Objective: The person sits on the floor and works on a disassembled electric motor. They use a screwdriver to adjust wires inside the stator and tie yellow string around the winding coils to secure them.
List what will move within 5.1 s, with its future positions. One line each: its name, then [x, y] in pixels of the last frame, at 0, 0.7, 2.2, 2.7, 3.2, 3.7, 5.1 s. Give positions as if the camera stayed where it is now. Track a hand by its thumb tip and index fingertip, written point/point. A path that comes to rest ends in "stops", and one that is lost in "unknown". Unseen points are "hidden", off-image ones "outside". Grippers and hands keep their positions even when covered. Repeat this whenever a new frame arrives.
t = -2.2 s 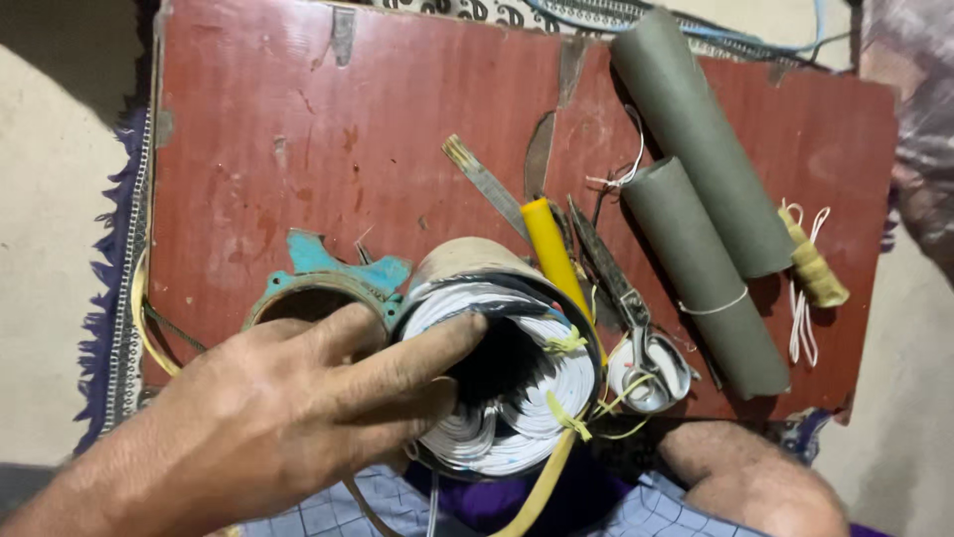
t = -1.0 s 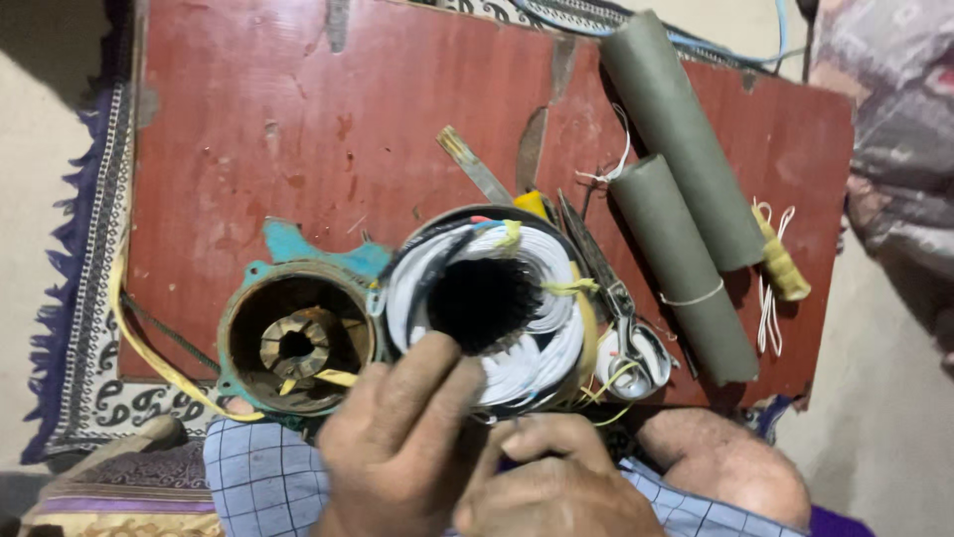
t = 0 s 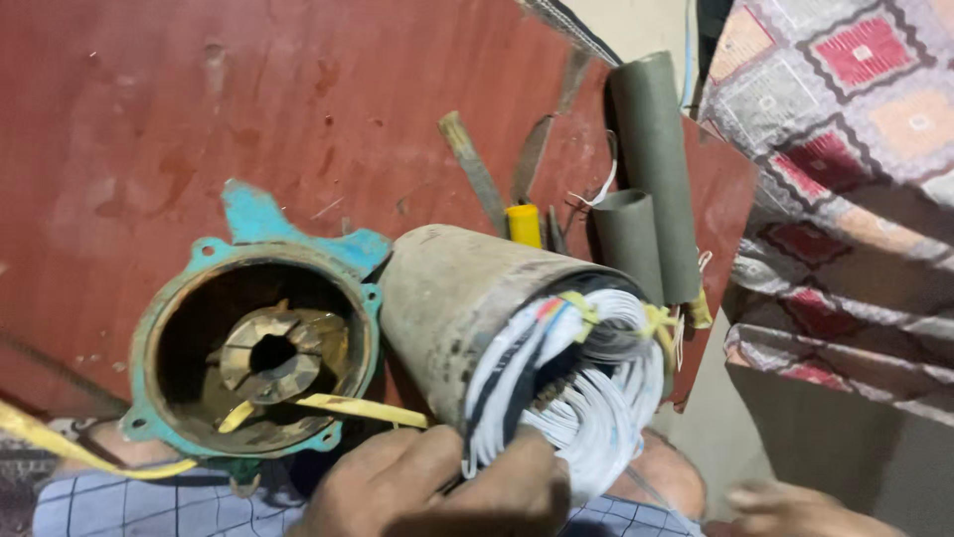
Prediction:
cylindrical motor stator with white windings: [514, 346] [503, 356] [488, 371] [493, 371] [492, 376] [499, 365] [516, 353]
green-handled screwdriver: [663, 504] hidden [657, 523] [674, 531] [656, 527] [627, 456] [699, 513]
left hand: [500, 474]/[523, 467] [496, 503]/[502, 510] [488, 532]/[496, 505] [476, 523]/[499, 505] [465, 533]/[494, 509] [479, 527]/[452, 522] outside
right hand: [727, 505]/[700, 483] outside outside/[669, 517] outside/[666, 509] outside/[658, 505] [631, 478]/[637, 468] outside

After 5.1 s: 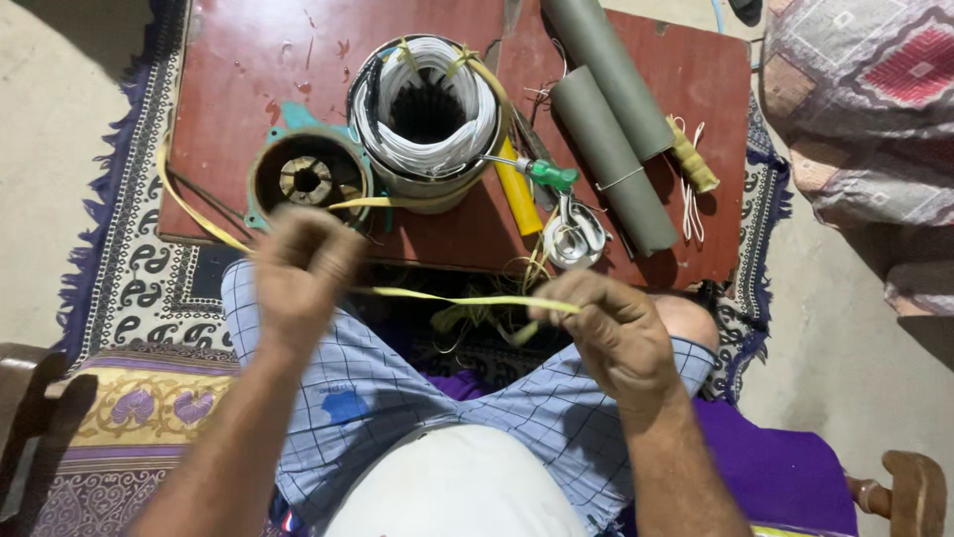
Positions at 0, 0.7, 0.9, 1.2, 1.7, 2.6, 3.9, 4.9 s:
length of yellow string: [455, 300] [455, 245] [445, 278] [572, 307] [474, 358] [471, 357] [548, 198] [482, 153]
left hand: [358, 235]/[345, 237] [467, 346]/[496, 293] [458, 363]/[481, 324] [453, 388]/[463, 361] [448, 406]/[462, 373] [458, 375]/[462, 347] [485, 265]/[475, 230] [392, 221]/[324, 138]
right hand: [591, 316]/[564, 331] [507, 341]/[502, 327] [487, 362]/[492, 341] [484, 376]/[481, 321] [467, 399]/[450, 322] [476, 372]/[479, 348] [625, 197]/[627, 191] [497, 154]/[505, 139]

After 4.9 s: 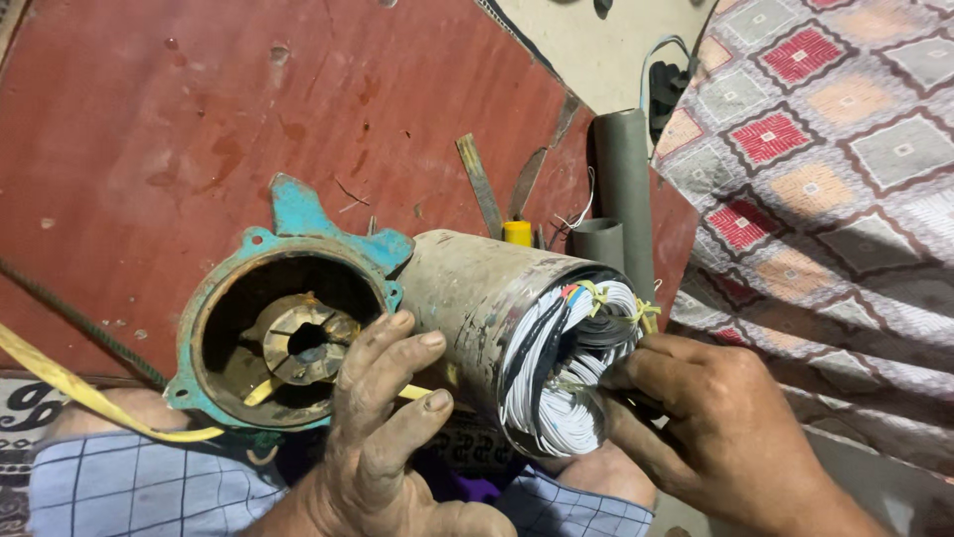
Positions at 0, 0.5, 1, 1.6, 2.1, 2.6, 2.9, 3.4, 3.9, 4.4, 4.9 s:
green-handled screwdriver: [676, 478] [676, 478] [676, 478] [669, 453] [678, 456] [645, 408] outside [548, 456] [574, 472] [469, 519] [197, 252]
length of yellow string: [578, 388] [575, 385] [560, 375] [547, 371] hidden hidden hidden [582, 384] [586, 431] [547, 417] [556, 392]
left hand: [507, 534]/[438, 398] [510, 532]/[448, 414] outside/[667, 533] [638, 465]/[631, 448] [648, 453]/[658, 425] [624, 354]/[683, 360] outside [520, 443]/[567, 418] [543, 469]/[606, 444] [510, 464]/[509, 440] [311, 247]/[243, 204]
right hand: [608, 411]/[616, 389] [599, 406]/[624, 396] [590, 397]/[587, 367] [576, 371]/[568, 349] [548, 366]/[532, 350] [585, 372]/[557, 337] [586, 358]/[556, 344] [601, 384]/[593, 353] [620, 385]/[620, 357] [581, 417]/[560, 404] [555, 446]/[538, 420]

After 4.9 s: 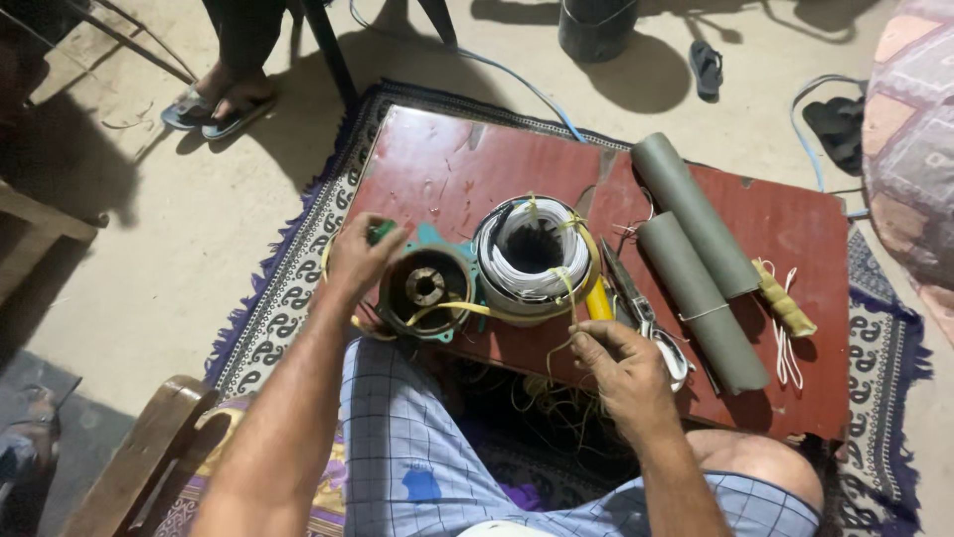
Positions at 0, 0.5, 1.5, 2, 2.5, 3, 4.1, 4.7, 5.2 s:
length of yellow string: [571, 301] [576, 304] [558, 283] [552, 308] [562, 311] [571, 312] [535, 295] [530, 307] [564, 280]
left hand: [412, 225]/[396, 220] [432, 229]/[429, 220] [546, 328]/[549, 306] [552, 323]/[548, 311] [569, 366]/[570, 376] [582, 370]/[582, 359] [515, 318]/[513, 316] [495, 348]/[493, 345] [534, 266]/[533, 287]
right hand: [579, 340]/[572, 331] [587, 314]/[583, 307] [563, 264]/[556, 262] [551, 300]/[544, 291] [596, 295]/[595, 292] [583, 302]/[578, 303] [554, 294]/[562, 288] [564, 290]/[565, 270] [578, 279]/[588, 279]

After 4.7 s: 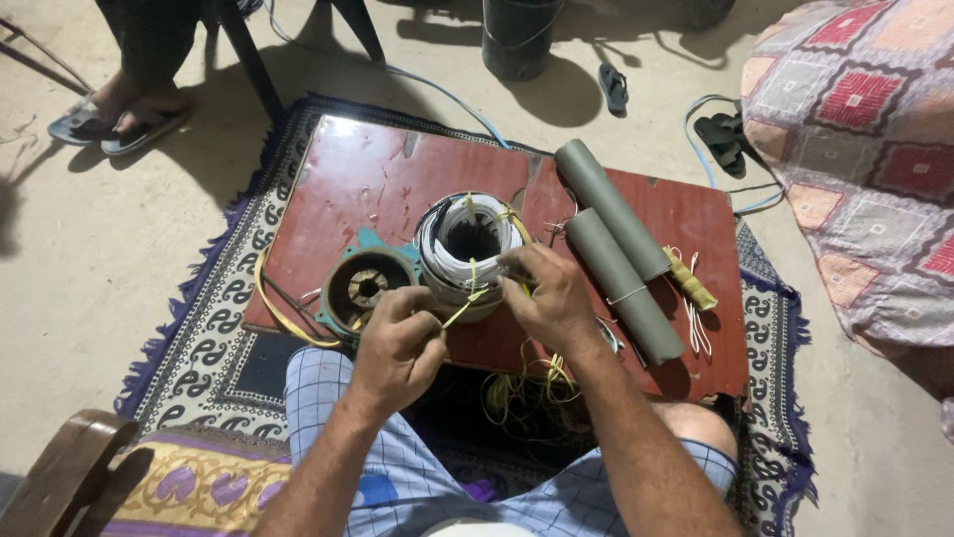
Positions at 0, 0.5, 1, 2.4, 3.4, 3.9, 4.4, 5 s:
length of yellow string: [473, 295] [501, 267] [493, 275] [527, 266] [486, 286] [491, 299] [491, 299] [490, 289]
left hand: [441, 337]/[439, 334] [474, 253]/[474, 273] [461, 236]/[470, 252] [522, 218]/[515, 237] [456, 277]/[461, 298] [470, 318]/[475, 339] [505, 319]/[509, 337] [498, 349]/[503, 363]
right hand: [503, 277]/[502, 260] [514, 267]/[523, 268] [509, 263]/[500, 275] [551, 270]/[548, 288] [492, 270]/[505, 265] [488, 277]/[504, 267] [488, 273]/[505, 263] [478, 302]/[504, 261]

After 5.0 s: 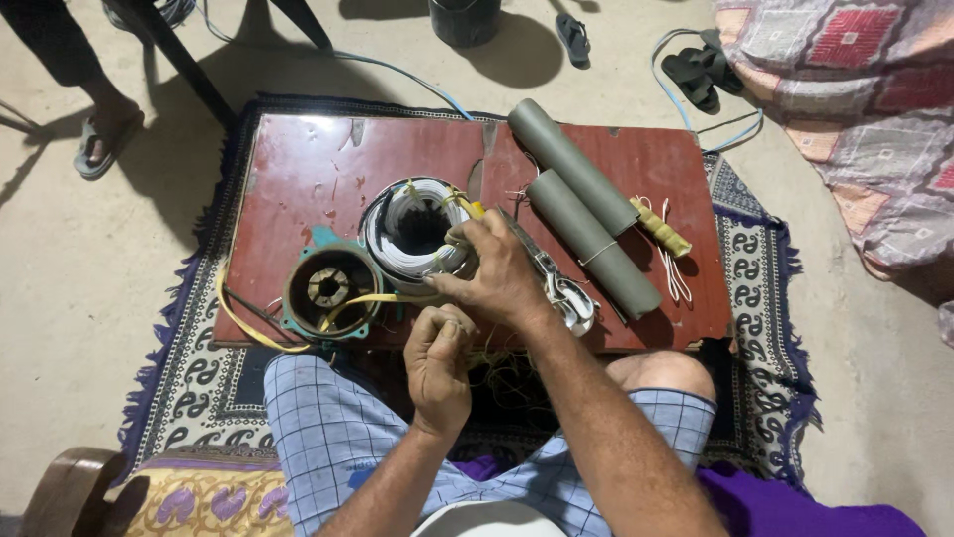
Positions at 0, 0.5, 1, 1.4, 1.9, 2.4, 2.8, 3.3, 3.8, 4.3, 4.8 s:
length of yellow string: [440, 268] [438, 273] [440, 277] [439, 277] [439, 276] [435, 279] [444, 275] [447, 278] [431, 260] [443, 258] [454, 255]
left hand: [453, 329]/[460, 343] [439, 327]/[445, 342] [413, 308]/[414, 329] [417, 317]/[417, 336] [423, 325]/[428, 342] [418, 328]/[420, 344] [468, 328]/[469, 342] [465, 325]/[463, 344] [406, 232]/[415, 257] [448, 237]/[446, 253] [435, 192]/[430, 203]
right hand: [431, 284]/[454, 237] [439, 276]/[447, 241] [450, 269]/[442, 241] [444, 271]/[446, 241] [448, 277]/[447, 244] [447, 271]/[449, 242] [451, 272]/[451, 245] [453, 270]/[452, 245] [447, 278]/[445, 251] [431, 264]/[454, 249] [430, 245]/[450, 253]

